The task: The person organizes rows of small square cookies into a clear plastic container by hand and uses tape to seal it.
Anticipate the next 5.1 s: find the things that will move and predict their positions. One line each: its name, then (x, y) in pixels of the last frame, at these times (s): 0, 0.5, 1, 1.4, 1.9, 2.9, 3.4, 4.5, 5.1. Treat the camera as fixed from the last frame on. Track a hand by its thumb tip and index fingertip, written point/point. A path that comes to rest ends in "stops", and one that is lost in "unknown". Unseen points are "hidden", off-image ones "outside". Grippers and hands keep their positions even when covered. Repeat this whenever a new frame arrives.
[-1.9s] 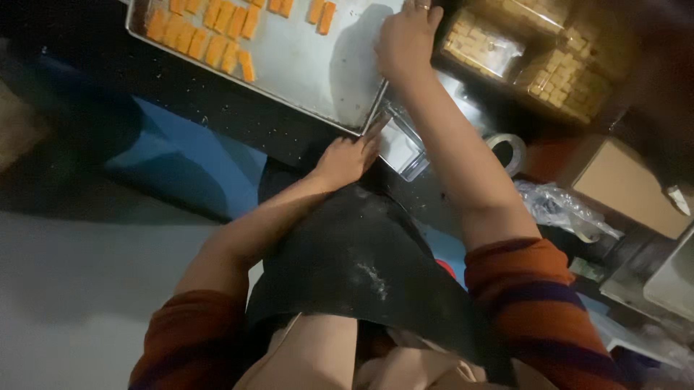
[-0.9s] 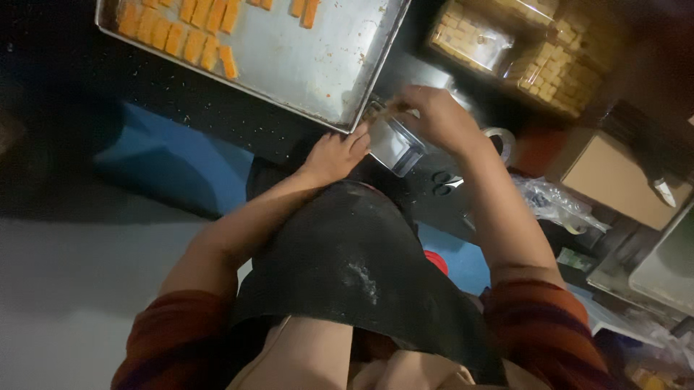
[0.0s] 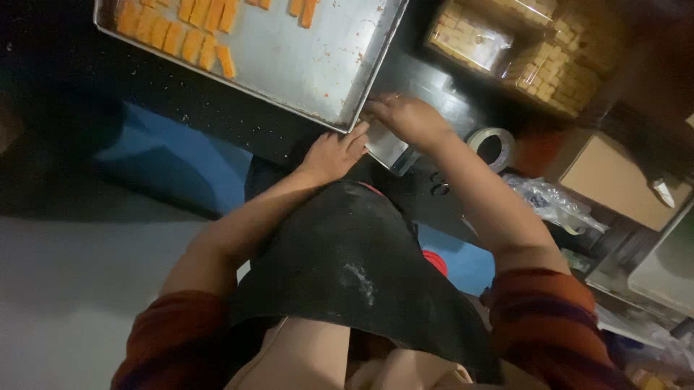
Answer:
clear plastic container: (389, 142) (388, 146) (385, 145) (392, 136) (393, 133) (410, 130) (432, 121) (466, 88) (347, 53)
small bunch of yellow cookie sticks: (368, 114) (369, 118) (372, 115) (372, 114) (368, 109) (389, 123) (402, 138) (366, 176) (275, 136)
left hand: (368, 154)/(366, 140) (369, 151)/(368, 141) (368, 153)/(378, 134) (369, 151)/(372, 135) (366, 150)/(368, 138) (379, 142)/(371, 122) (390, 120)/(398, 138) (391, 91)/(457, 105) (265, 39)/(357, 76)
right hand: (374, 120)/(372, 115) (384, 127)/(379, 109) (384, 125)/(387, 106) (380, 137)/(386, 139) (376, 130)/(379, 122) (395, 132)/(400, 117) (397, 150)/(403, 135) (348, 189)/(356, 166) (257, 153)/(261, 128)

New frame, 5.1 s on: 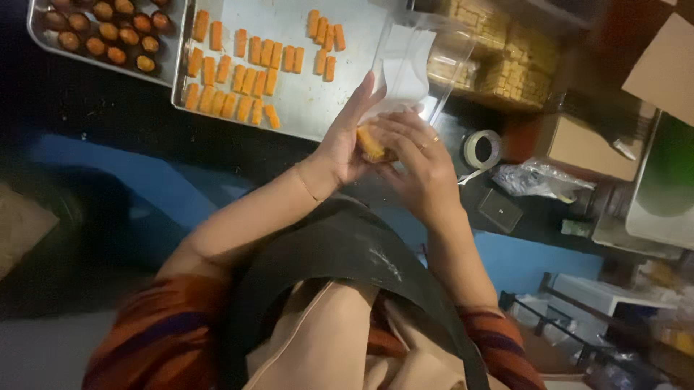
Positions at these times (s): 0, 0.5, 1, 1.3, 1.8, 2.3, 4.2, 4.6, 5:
clear plastic container: (414, 81) (399, 88) (428, 123) (437, 155) (420, 166) (415, 152) (403, 135) stops
small bunch of yellow cookie sticks: (373, 144) (356, 145) (404, 163) (414, 184) (396, 165) (396, 134) (409, 111) stops
pair of orange cookie sticks: (325, 66) (325, 66) (325, 66) (325, 66) hidden hidden (371, 76) (406, 133) (403, 118)
left hand: (370, 80)/(412, 98) (354, 88)/(404, 117) (405, 108)/(433, 141) (424, 139)/(439, 172) (408, 163)/(391, 156) (405, 167)/(403, 147) (387, 164)/(405, 153) (393, 124)/(394, 120) (401, 110)/(406, 103)
right hand: (364, 157)/(374, 135) (366, 154)/(361, 145) (422, 175)/(446, 151) (459, 144)/(496, 109) (446, 163)/(446, 157) (423, 171)/(424, 182) (368, 91)/(383, 71) (406, 145)/(413, 127) (399, 132)/(407, 115)

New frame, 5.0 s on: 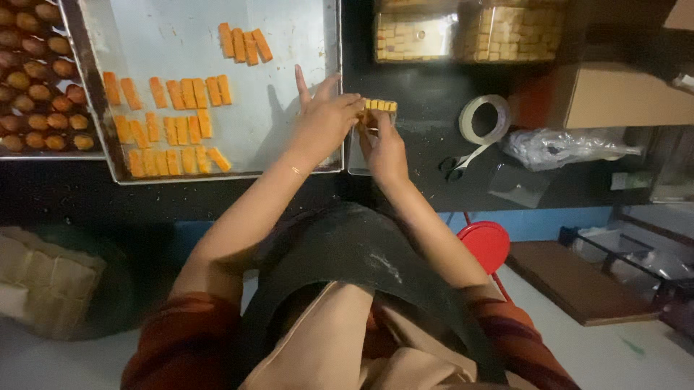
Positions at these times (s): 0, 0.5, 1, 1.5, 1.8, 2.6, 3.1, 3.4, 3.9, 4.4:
pair of orange cookie sticks: (233, 42) (233, 42) (233, 42) (233, 42) (233, 42) (261, 56) (283, 51) (284, 53) (286, 38) (375, 134)
pair of orange cookie sticks: (257, 47) (257, 47) (257, 47) (257, 47) (257, 47) (274, 67) (292, 69) (291, 71) stops
left hand: (358, 118)/(363, 107) (357, 118)/(360, 108) (352, 115)/(359, 107) (351, 127)/(361, 104) (351, 123)/(361, 110) (348, 122)/(358, 101) (348, 126)/(358, 119) (354, 126)/(360, 119) stops
right hand: (365, 140)/(369, 119) (358, 135)/(364, 114) (366, 130)/(367, 117) (358, 132)/(366, 119) (357, 137)/(360, 121) (268, 69)/(239, 55) (299, 52)/(268, 35) (297, 54)/(275, 45) (306, 55)/(290, 37) (380, 150)/(378, 130)

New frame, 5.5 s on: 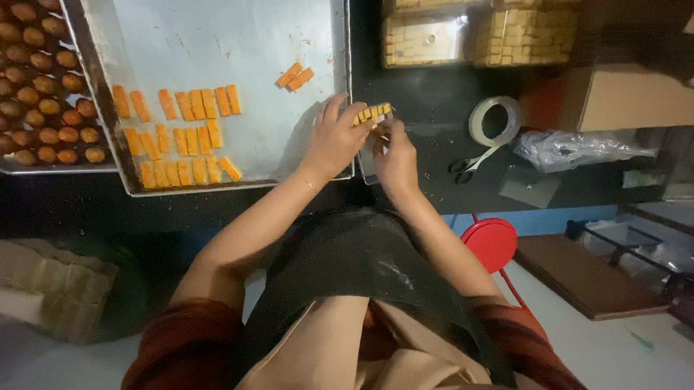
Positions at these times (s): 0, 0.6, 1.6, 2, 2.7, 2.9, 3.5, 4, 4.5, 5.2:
clear plastic container: (380, 143) (382, 139) (374, 145) (368, 133) (381, 139) (383, 137) (384, 133) (385, 126) stops
pair of orange cookie sticks: (381, 130) (380, 125) hidden hidden hidden (375, 113) hidden hidden hidden hidden
pair of orange cookie sticks: (294, 77) (294, 77) (294, 77) (294, 77) (294, 77) (294, 77) (294, 77) (294, 77) (294, 77) (404, 107)
single orange cookie stick: (215, 133) (215, 133) (215, 133) (206, 141) (409, 114) (395, 122) (381, 112) hidden hidden hidden
left hand: (365, 132)/(369, 127) (366, 134)/(372, 128) (369, 135)/(382, 113) (378, 129)/(379, 108) (367, 136)/(376, 130) (368, 135)/(379, 128) (367, 132)/(374, 126) (371, 136)/(382, 122) (364, 141)/(373, 122) (367, 132)/(375, 121)
right hand: (377, 144)/(383, 127) (373, 134)/(385, 118) (327, 92)/(315, 84) (215, 137)/(193, 138) (419, 120)/(416, 112) (404, 130)/(404, 123) (388, 121)/(386, 113) (390, 133)/(387, 106) (361, 93)/(347, 76) (411, 128)/(410, 106)

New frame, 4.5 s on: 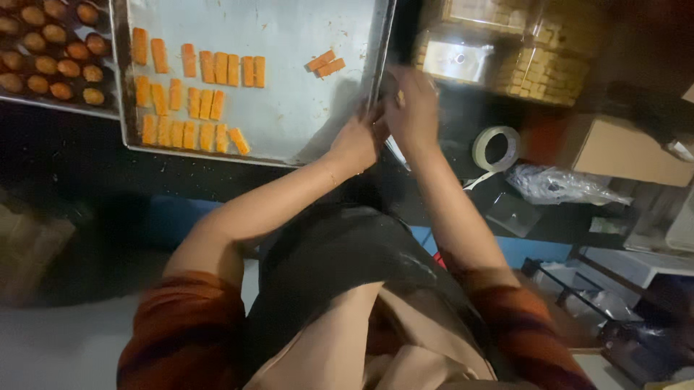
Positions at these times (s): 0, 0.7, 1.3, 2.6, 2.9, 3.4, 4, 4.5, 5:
clear plastic container: (401, 132) (402, 131) (399, 135) (389, 135) (390, 126) (384, 142) (383, 149) stops
small bunch of yellow cookie sticks: (402, 103) (402, 103) (402, 103) (396, 104) (396, 95) (390, 116) stops
pair of orange cookie sticks: hidden hidden hidden (386, 112) (384, 105) (379, 126) stops
pair of orange cookie sticks: hidden hidden hidden (397, 114) (395, 104) (389, 125) stops
pair of orange cookie sticks: (325, 64) (428, 117) (388, 135) (384, 126) (382, 116) (376, 130) stops
left hand: (383, 141)/(395, 125) (386, 134)/(395, 125) (379, 130)/(405, 120) (380, 140)/(384, 122) (381, 185)/(382, 169) (386, 196)/(381, 192) (395, 196)/(380, 162) (398, 202)/(378, 177) (402, 194)/(391, 161)
right hand: (393, 94)/(384, 75) (433, 138)/(437, 116) (391, 154)/(393, 130) (386, 136)/(392, 132) (386, 131)/(394, 119) (385, 146)/(388, 141) (391, 152)/(388, 147) (396, 149)/(388, 146) (401, 143)/(394, 141)

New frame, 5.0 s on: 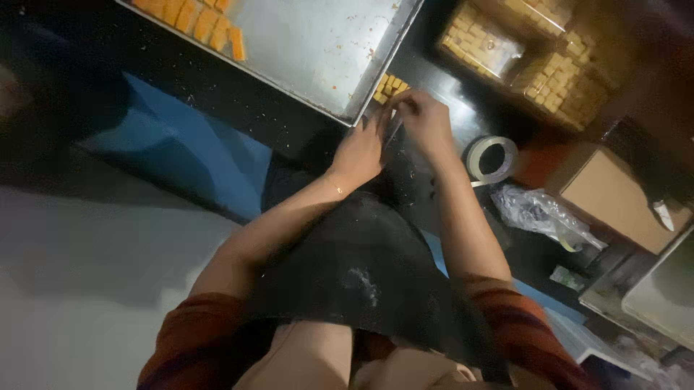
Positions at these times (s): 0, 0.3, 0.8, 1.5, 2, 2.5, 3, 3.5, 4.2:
pair of orange cookie sticks: hidden hidden hidden (321, 1) (390, 122) (390, 102) (395, 105) (402, 101) (402, 98)
left hand: (386, 159)/(386, 120) (381, 159)/(384, 119) (378, 146)/(391, 112) (382, 166)/(388, 133) (366, 92)/(369, 75) (374, 84)/(390, 64) (392, 94)/(405, 91) (399, 90)/(405, 88) (405, 91)/(421, 73)
right hand: (402, 106)/(396, 102) (432, 96)/(423, 89) (345, 3)/outside (326, 23)/outside (396, 140)/(402, 119) (382, 118)/(401, 93) (384, 112)/(404, 95) (402, 99)/(412, 93) (390, 119)/(408, 109)

